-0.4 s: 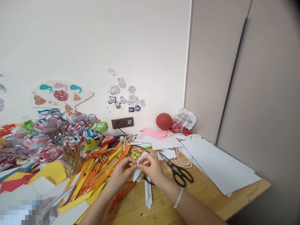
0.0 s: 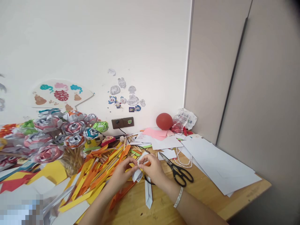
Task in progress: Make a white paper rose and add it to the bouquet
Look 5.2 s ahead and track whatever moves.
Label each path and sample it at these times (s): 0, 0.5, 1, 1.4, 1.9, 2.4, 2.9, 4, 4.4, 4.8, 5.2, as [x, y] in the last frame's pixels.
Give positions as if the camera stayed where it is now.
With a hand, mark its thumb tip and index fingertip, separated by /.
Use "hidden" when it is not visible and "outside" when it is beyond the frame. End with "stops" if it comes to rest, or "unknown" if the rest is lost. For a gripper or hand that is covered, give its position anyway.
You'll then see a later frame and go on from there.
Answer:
white and yellow paper rose: [138, 174] [138, 176] [138, 178] [136, 180] [138, 180] [138, 178] [139, 179] [139, 178] [138, 180] [137, 181] [136, 179]
left hand: [138, 166]/[137, 166] [139, 167]/[137, 167] [138, 169]/[137, 170] [138, 170]/[137, 172] [137, 169]/[135, 172] [137, 168]/[135, 172] [138, 172]/[135, 175] [137, 171]/[135, 176] [136, 172]/[137, 171] [137, 168]/[135, 173] [137, 164]/[132, 170]
right hand: [140, 165]/[141, 163] [140, 166]/[139, 165] [138, 168]/[139, 167] [139, 170]/[140, 171] [139, 170]/[140, 169] [139, 170]/[139, 169] [140, 171]/[139, 169] [141, 170]/[139, 170] [140, 171]/[138, 174] [138, 173]/[134, 174] [136, 175]/[133, 176]

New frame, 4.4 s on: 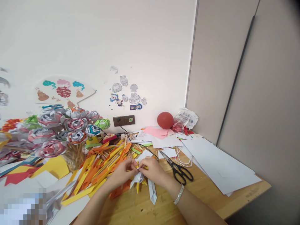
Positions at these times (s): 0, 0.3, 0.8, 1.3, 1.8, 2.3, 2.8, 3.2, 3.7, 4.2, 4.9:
white and yellow paper rose: [139, 177] [138, 178] [137, 176] [137, 174] [135, 175] [136, 175] [136, 174] [136, 171] [141, 175] [145, 167] [140, 164]
left hand: [137, 169]/[138, 168] [138, 166]/[136, 170] [138, 162]/[133, 167] [136, 162]/[132, 167] [136, 162]/[132, 167] [136, 162]/[132, 168] [135, 161]/[132, 167] [135, 159]/[132, 165] [139, 163]/[137, 167] [136, 156]/[137, 155] [137, 159]/[135, 159]
right hand: [141, 169]/[139, 171] [139, 170]/[135, 171] [137, 172]/[134, 173] [134, 179]/[135, 174] [132, 186]/[135, 175] [136, 172]/[137, 176] [137, 174]/[136, 176] [138, 169]/[135, 169] [139, 165]/[138, 157] [146, 158]/[146, 155] [146, 161]/[145, 156]

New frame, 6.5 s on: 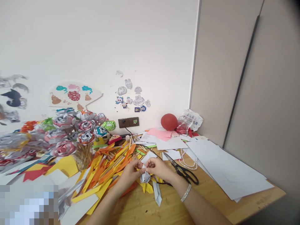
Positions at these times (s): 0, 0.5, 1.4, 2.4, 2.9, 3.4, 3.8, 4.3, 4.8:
white and yellow paper rose: [145, 176] [145, 175] [146, 176] [147, 176] [144, 174] [142, 172] stops
left hand: [145, 169]/[142, 171] [144, 170]/[143, 174] [145, 168]/[141, 172] [144, 167]/[141, 171] [141, 164]/[138, 169] [140, 162]/[137, 166] stops
right hand: [146, 171]/[146, 168] [146, 170]/[146, 168] [144, 171]/[141, 171] [147, 168]/[143, 173] [145, 169]/[140, 173] [146, 167]/[139, 169] [145, 168]/[139, 169] [139, 181]/[140, 172] [140, 174]/[140, 170]

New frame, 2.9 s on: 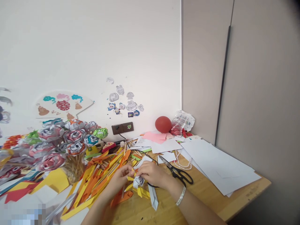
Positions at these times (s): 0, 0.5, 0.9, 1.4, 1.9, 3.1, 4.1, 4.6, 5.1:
white and yellow paper rose: [138, 181] [137, 178] [136, 178] [137, 179] [137, 178] [134, 177] [134, 176] [133, 165] [133, 174]
left hand: [135, 170]/[132, 175] [134, 169]/[131, 173] [133, 168]/[130, 172] [135, 170]/[132, 174] [134, 168]/[132, 173] [134, 168]/[134, 167] [133, 166]/[131, 168] [128, 164]/[127, 162] unknown
right hand: [139, 175]/[135, 179] [140, 173]/[134, 176] [139, 174]/[133, 176] [134, 188]/[135, 178] [135, 181]/[135, 176] [135, 184]/[130, 170] [132, 187]/[129, 173] [136, 170]/[135, 159] [133, 182]/[130, 165]

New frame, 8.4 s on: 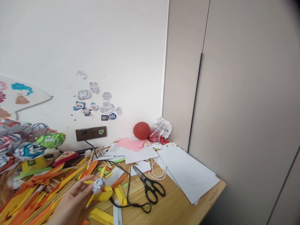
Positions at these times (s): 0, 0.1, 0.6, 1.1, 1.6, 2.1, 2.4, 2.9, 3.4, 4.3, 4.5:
white and yellow paper rose: [98, 186] [98, 185] [96, 186] [95, 186] [98, 198] [98, 204] [97, 205] [97, 205] [96, 207] stops
thin wooden stick: hidden hidden hidden hidden [119, 164] [100, 196] [98, 197] [96, 196] hidden hidden hidden
left hand: [99, 185]/[95, 177] [99, 185]/[95, 177] [97, 184]/[91, 176] [94, 180]/[95, 177] [100, 182]/[100, 189] [100, 184]/[100, 190] [99, 184]/[99, 188] [98, 184]/[98, 188] [98, 185]/[97, 191] stops

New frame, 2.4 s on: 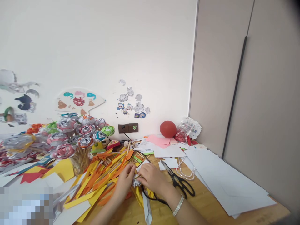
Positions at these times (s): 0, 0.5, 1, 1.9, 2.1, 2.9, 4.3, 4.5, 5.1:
right hand: [136, 182]/[138, 177] [140, 176]/[136, 176] [138, 179]/[138, 181] [138, 181]/[138, 180] [137, 180]/[137, 178] [140, 180]/[138, 180] stops

